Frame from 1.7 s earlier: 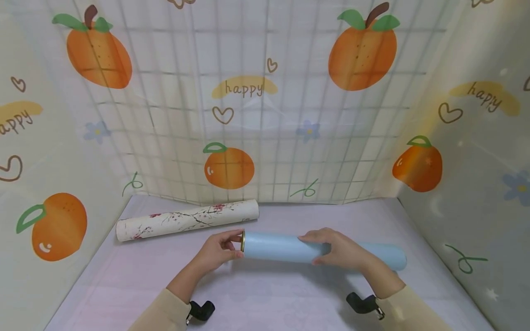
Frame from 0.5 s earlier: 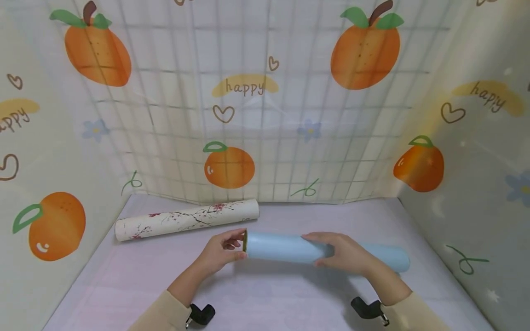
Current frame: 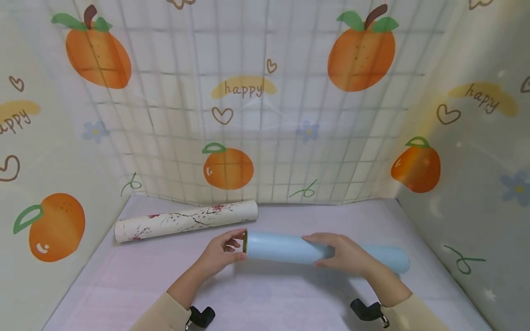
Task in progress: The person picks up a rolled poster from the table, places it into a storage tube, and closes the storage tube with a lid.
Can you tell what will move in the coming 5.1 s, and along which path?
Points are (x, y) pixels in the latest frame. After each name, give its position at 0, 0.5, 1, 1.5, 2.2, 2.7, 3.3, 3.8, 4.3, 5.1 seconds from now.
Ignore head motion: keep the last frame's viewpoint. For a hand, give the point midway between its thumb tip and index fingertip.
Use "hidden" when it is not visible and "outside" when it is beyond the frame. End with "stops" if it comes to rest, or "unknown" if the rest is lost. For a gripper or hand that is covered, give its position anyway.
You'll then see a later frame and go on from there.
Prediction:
light blue storage tube: (328, 252) (328, 253) (329, 253) (329, 252) (328, 254) (329, 254) (329, 255) (331, 256) (334, 250) (346, 234)
gold tube lid: (245, 242) (245, 241) (246, 240) (247, 240) (246, 242) (246, 244) (246, 244) (248, 246) (251, 244) (265, 227)
left hand: (265, 239) (265, 238) (265, 238) (266, 238) (265, 240) (265, 240) (266, 241) (266, 242) (261, 242) (238, 247)
right hand: (323, 247) (324, 248) (324, 249) (325, 248) (324, 250) (325, 251) (325, 251) (327, 252) (329, 246) (339, 230)

